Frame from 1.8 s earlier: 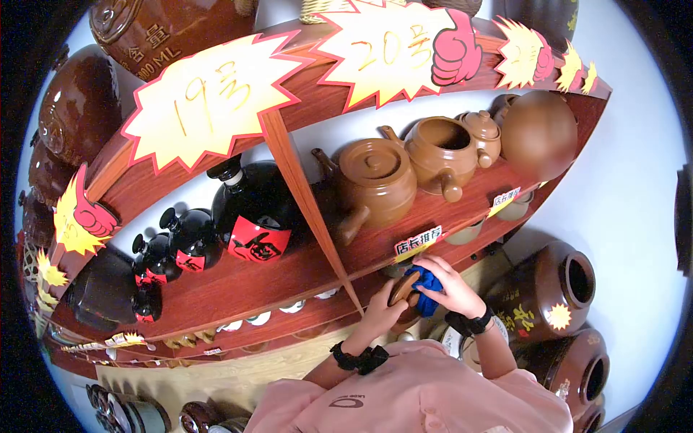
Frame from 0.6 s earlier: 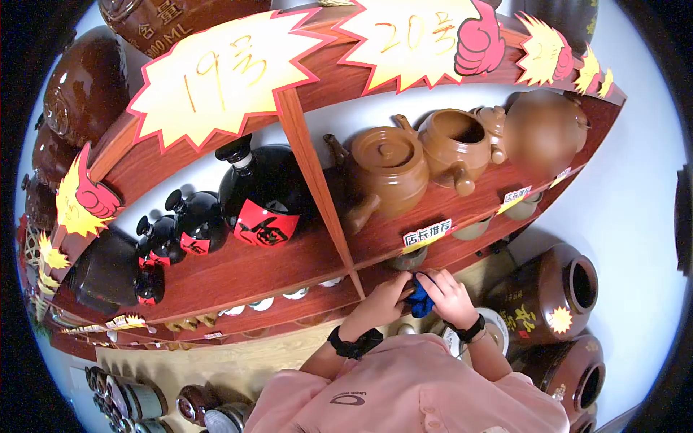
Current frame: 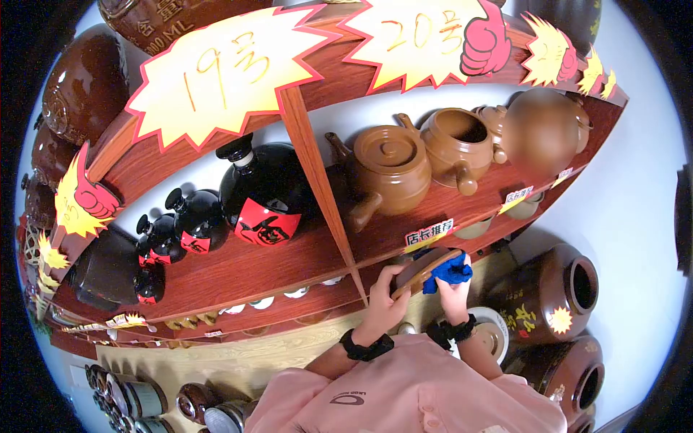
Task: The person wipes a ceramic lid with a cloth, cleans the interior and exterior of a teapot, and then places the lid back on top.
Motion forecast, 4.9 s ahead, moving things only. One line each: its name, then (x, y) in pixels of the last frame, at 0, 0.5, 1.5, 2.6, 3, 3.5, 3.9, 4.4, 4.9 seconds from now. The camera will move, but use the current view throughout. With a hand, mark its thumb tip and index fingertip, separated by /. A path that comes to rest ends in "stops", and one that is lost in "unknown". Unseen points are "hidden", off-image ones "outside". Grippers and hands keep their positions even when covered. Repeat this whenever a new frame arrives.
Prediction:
brown ceramic lid: (420, 271) (411, 287) (408, 263) (410, 264) (421, 253) (441, 246) (453, 253) (455, 266) (457, 268)
blue cloth: (448, 273) (431, 289) (451, 268) (431, 268) (422, 266) (445, 260) (459, 261) (466, 275) (477, 258)
left hand: (408, 287)/(403, 267) (410, 295)/(415, 268) (394, 257)/(392, 251) (390, 255)/(392, 250) (400, 252)/(403, 250) (432, 246)/(426, 238) (441, 255)/(434, 248) (435, 258)/(437, 256) (447, 257)/(443, 252)
right hand: (433, 274)/(450, 251) (435, 290)/(434, 266) (442, 279)/(458, 247) (436, 285)/(433, 252) (415, 300)/(409, 265) (440, 282)/(445, 248) (450, 290)/(446, 268) (468, 305)/(460, 292) (473, 278)/(477, 250)

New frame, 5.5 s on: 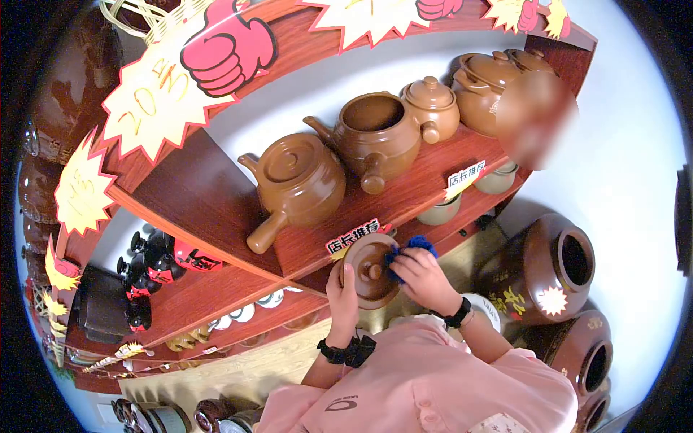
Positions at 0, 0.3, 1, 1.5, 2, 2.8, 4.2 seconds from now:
brown ceramic lid: (374, 271) (380, 275) (377, 272) (383, 279) (387, 281) (374, 267) (366, 265)
blue cloth: (413, 257) (412, 250) (406, 261) (413, 272) (416, 275) (389, 263) (404, 260)
left hand: (347, 264)/(351, 257) (361, 267)/(359, 259) (376, 281)/(367, 262) (378, 291)/(372, 272) (382, 291)/(378, 268) (358, 269)/(363, 266) (333, 266)/(340, 258)
right hand: (406, 284)/(393, 267) (407, 267)/(417, 238) (400, 267)/(399, 240) (411, 278)/(413, 253) (408, 279)/(413, 253) (386, 288)/(392, 244) (409, 277)/(400, 241)

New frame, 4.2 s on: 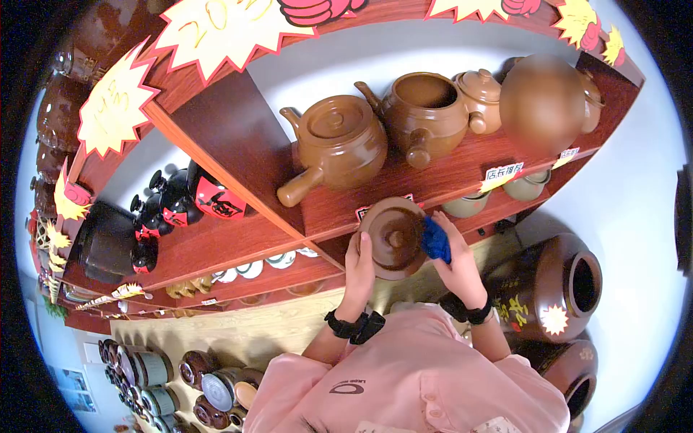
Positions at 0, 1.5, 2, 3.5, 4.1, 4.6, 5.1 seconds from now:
brown ceramic lid: (395, 238) (382, 253) (397, 246) (267, 286) (220, 247) (222, 240) (222, 235)
blue cloth: (435, 239) (406, 243) (421, 248) (355, 272) (351, 256) (353, 255) (359, 257)
left hand: (363, 232)/(370, 226) (393, 255)/(384, 239) (379, 257)/(369, 245) (246, 301)/(239, 294) (203, 261)/(198, 259) (205, 251)/(203, 252) (207, 249)/(200, 252)
right hand: (437, 258)/(436, 220) (418, 257)/(395, 224) (409, 249)/(417, 224) (349, 277)/(348, 262) (343, 256)/(344, 241) (347, 254)/(349, 240) (353, 256)/(356, 241)

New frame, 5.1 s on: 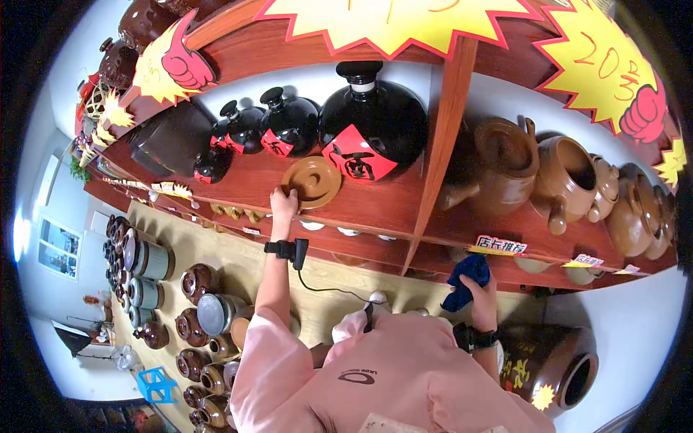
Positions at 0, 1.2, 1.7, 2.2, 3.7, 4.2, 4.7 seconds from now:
brown ceramic lid: (312, 182) (327, 187) stops
blue cloth: (467, 280) (541, 301) (537, 286) (550, 276) (564, 221) (566, 228) (580, 260)
left hand: (294, 190)/(283, 190) (488, 271)/(491, 262) (526, 269)/(528, 258) (558, 271)/(559, 265) (568, 221)/(562, 202) (563, 249)/(567, 221) (573, 234)/(569, 203)
right hand: (464, 277)/(469, 264) (544, 313)/(544, 295) (542, 315)/(550, 276) (518, 299)/(538, 266) (580, 221)/(570, 208) (565, 235)/(569, 222) (590, 269)/(596, 254)

